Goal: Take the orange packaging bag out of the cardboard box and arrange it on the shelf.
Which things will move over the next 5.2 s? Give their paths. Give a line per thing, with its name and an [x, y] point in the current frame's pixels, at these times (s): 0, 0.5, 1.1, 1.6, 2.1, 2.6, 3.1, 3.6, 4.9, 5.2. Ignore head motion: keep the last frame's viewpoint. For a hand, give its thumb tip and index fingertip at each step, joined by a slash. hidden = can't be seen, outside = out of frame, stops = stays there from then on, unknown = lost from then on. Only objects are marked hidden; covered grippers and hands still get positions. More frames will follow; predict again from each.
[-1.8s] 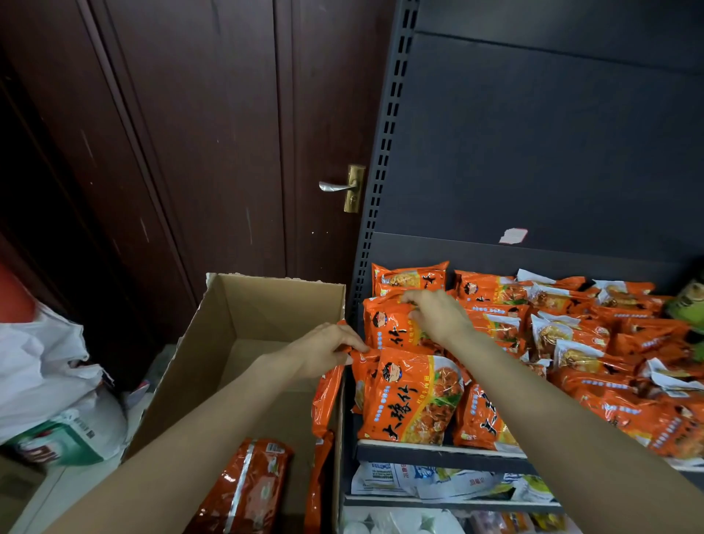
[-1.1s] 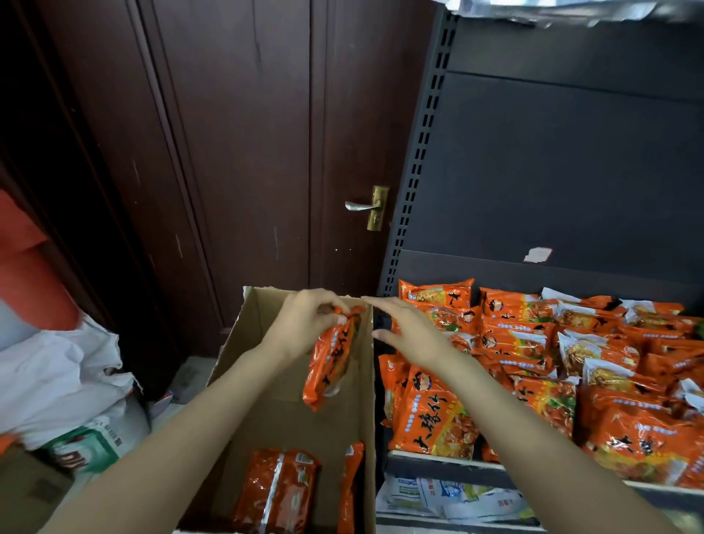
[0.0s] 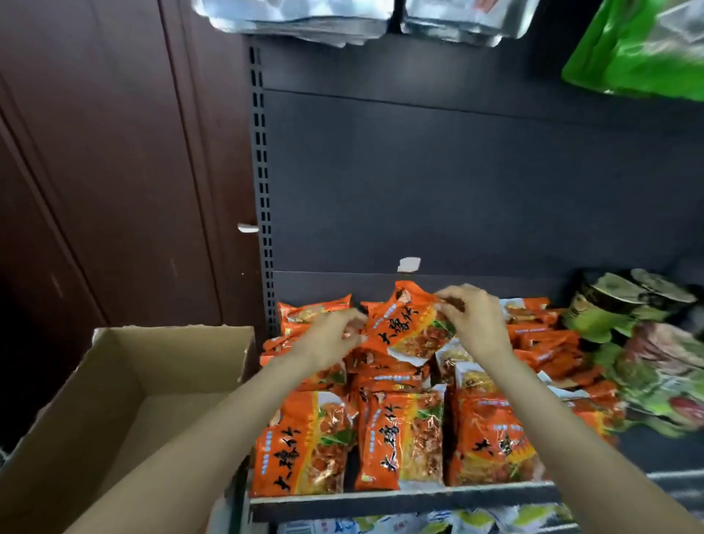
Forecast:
orange noodle packet: [405, 324] [415, 324] [408, 332] [400, 346] [390, 358] [404, 353] stops
orange noodle packet: outside outside outside outside outside outside outside outside [118, 460] outside
left hand: [360, 337]/[364, 323] [370, 368]/[374, 355] [372, 372]/[379, 366] [376, 375]/[385, 369] [375, 378]/[381, 370] [274, 370]/[275, 358] [107, 481]/[111, 484] [133, 519]/[135, 494] [129, 394]/[131, 379] [174, 424]/[179, 404]
right hand: [438, 304]/[435, 296] [446, 299]/[440, 291] [433, 304]/[424, 296] [406, 315]/[401, 315] [405, 355]/[398, 344] [314, 357]/[302, 350] [144, 449]/[142, 438] [146, 524]/[171, 482] [176, 413]/[184, 414] [231, 452]/[235, 465]

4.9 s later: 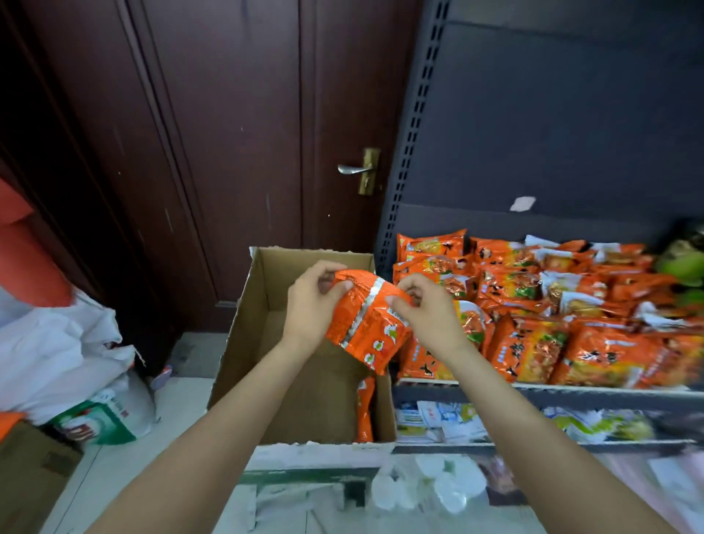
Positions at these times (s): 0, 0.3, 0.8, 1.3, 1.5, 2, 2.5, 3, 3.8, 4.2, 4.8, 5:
orange noodle packet: [368, 318] [471, 356] [480, 426] [426, 417] [425, 416] [455, 397] [656, 387] [685, 284] [662, 245] [646, 246] [630, 241] [616, 233]
orange noodle packet: [365, 410] [365, 410] [365, 410] [371, 407] [367, 405] [400, 323] [575, 334] [606, 260] [552, 264] [567, 259] [558, 264] [554, 264]
left hand: [348, 279]/[347, 268] [421, 292]/[422, 279] [391, 359]/[394, 351] [379, 412]/[359, 403] [363, 392]/[358, 397] [387, 305]/[386, 312] [541, 300]/[545, 308] [592, 226]/[595, 229] [543, 226]/[555, 226] [562, 226]/[571, 231] [565, 231]/[565, 227] [551, 238]/[532, 225]
right hand: [385, 295]/[393, 296] [470, 314]/[486, 319] [469, 378]/[485, 382] [432, 390]/[440, 392] [430, 388]/[439, 393] [462, 355]/[480, 364] [669, 345]/[686, 357] outside [643, 225]/[648, 219] [606, 232]/[589, 228] [601, 238]/[593, 229] [595, 233]/[587, 225]

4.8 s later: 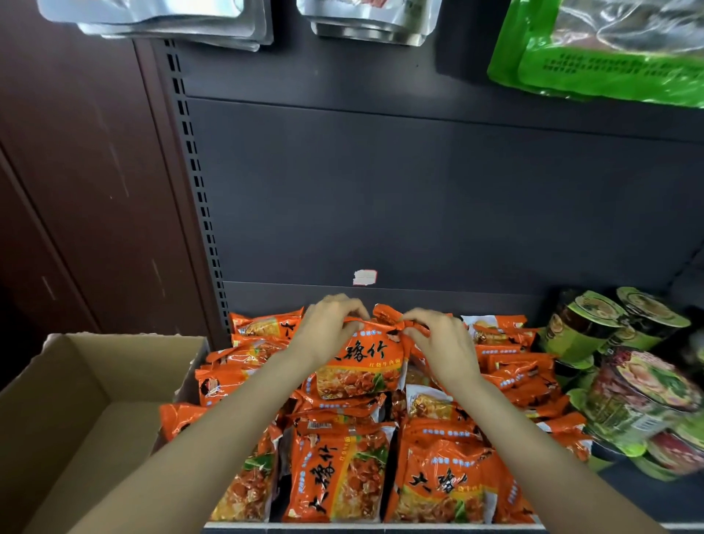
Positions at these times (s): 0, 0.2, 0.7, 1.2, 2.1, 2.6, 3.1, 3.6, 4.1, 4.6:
orange noodle packet: [409, 339] [396, 328] [383, 325] [384, 325] [386, 360] [391, 368] [419, 352] [464, 342] [468, 349] [473, 329]
orange noodle packet: [357, 361] [353, 362] [351, 361] [357, 364] [346, 370] [340, 380] [343, 393] [309, 386] stops
left hand: [363, 321]/[366, 315] [346, 330]/[319, 315] [310, 354]/[301, 370] [318, 368]/[304, 376] [302, 393]/[296, 362] [302, 372]/[305, 359] [352, 355]/[351, 341] [487, 382]/[457, 314] [460, 330]/[475, 307] [407, 366]/[406, 346]
right hand: [406, 329]/[400, 316] [399, 323]/[396, 312] [389, 328]/[374, 319] [380, 333]/[380, 322] [366, 343]/[367, 331] [388, 359]/[365, 327] [434, 326]/[426, 316] [478, 316]/[471, 324] [475, 328]/[475, 286] [489, 312]/[500, 303]

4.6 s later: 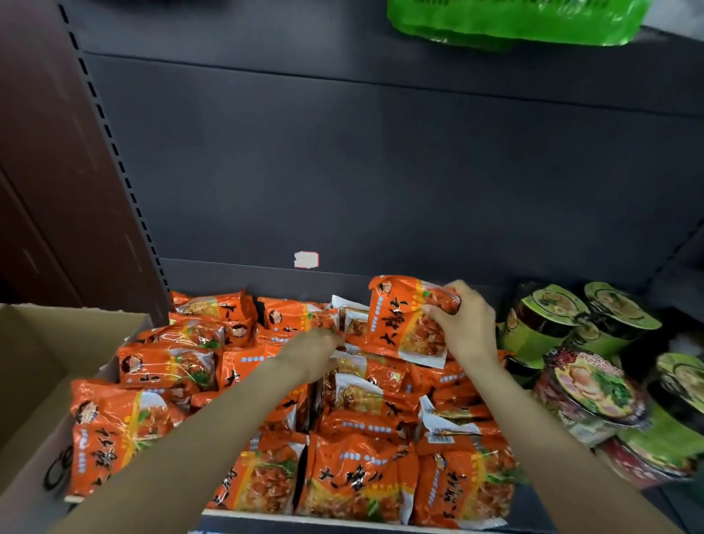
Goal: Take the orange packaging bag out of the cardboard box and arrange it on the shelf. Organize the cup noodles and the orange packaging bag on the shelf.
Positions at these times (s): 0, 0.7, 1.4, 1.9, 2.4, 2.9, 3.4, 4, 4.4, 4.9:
orange noodle packet: [407, 320] [374, 348] [369, 359] [367, 351] stops
green and black noodle cup: [616, 316] [616, 316] [616, 316] [616, 316] [616, 316] [600, 318] [595, 327] [600, 331] stops
left hand: [338, 356]/[344, 334] [329, 359]/[340, 357] [333, 362]/[340, 354] [373, 314]/[379, 310] [515, 308]/[519, 303] [576, 308]/[573, 299] [591, 315]/[569, 299] [598, 319]/[579, 296] stops
right hand: [424, 302]/[438, 293] [389, 341]/[396, 327] [385, 358]/[381, 344] [432, 332]/[426, 316] [598, 331]/[585, 313] [624, 308]/[624, 287] [620, 325]/[606, 296] [635, 331]/[621, 309] [629, 326]/[629, 313] [632, 325]/[614, 292]

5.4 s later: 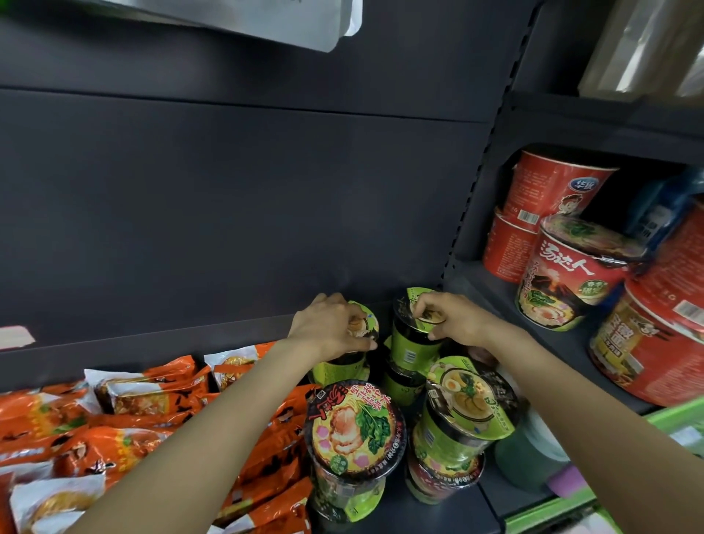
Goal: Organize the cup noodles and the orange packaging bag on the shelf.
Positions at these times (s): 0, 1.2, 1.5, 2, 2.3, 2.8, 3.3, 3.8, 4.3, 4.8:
left hand: [378, 339]/[367, 311] [378, 340]/[370, 312] [376, 340]/[369, 312] [397, 316]/[407, 282] [408, 312]/[409, 303] [407, 318]/[418, 302] [388, 305]/[414, 296] [385, 309]/[408, 304] [385, 309]/[410, 300] [381, 314]/[412, 303]
right hand: [428, 337]/[416, 319] [406, 324]/[414, 291] [440, 332]/[413, 307] [430, 336]/[417, 315] [426, 328]/[425, 312] [415, 330]/[417, 299] [423, 335]/[417, 303] [420, 334]/[418, 314] [419, 327]/[423, 313] [443, 328]/[430, 317]

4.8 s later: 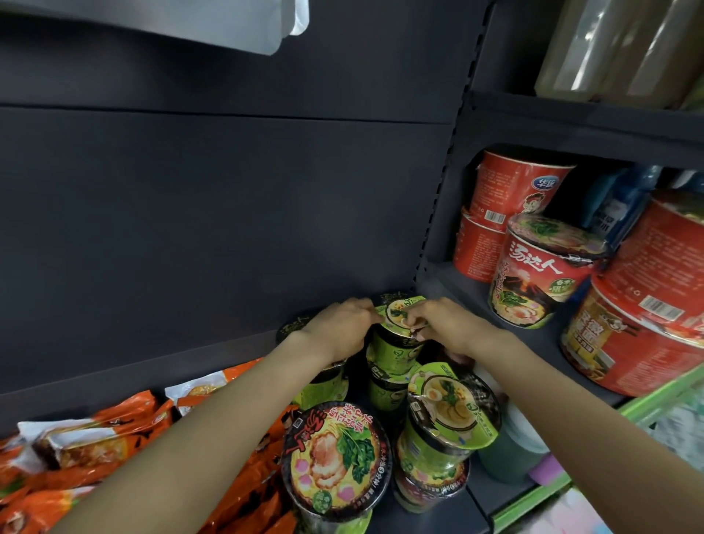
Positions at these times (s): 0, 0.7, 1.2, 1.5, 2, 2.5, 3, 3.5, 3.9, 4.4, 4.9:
stacked green and pink noodle cups: [442, 437] [442, 437] [442, 437] [442, 437] [442, 437] [435, 439] [442, 422] [431, 423] [433, 407] stops
left hand: [356, 326]/[386, 311] [367, 324]/[383, 313] [386, 320]/[390, 306] [415, 342]/[421, 322] [457, 432]/[418, 356] [444, 506]/[416, 453] [450, 507]/[421, 444] [427, 481]/[395, 439] [431, 460]/[401, 427] [415, 460]/[393, 411] [409, 496]/[404, 432]
right hand: [419, 334]/[406, 323] [412, 341]/[389, 313] [405, 341]/[396, 309] [432, 353]/[421, 335] [464, 431]/[476, 363] [462, 487]/[460, 439] [464, 482]/[460, 450] [455, 484]/[450, 463] [451, 466]/[456, 446] [452, 450]/[452, 414] [462, 442]/[455, 415]

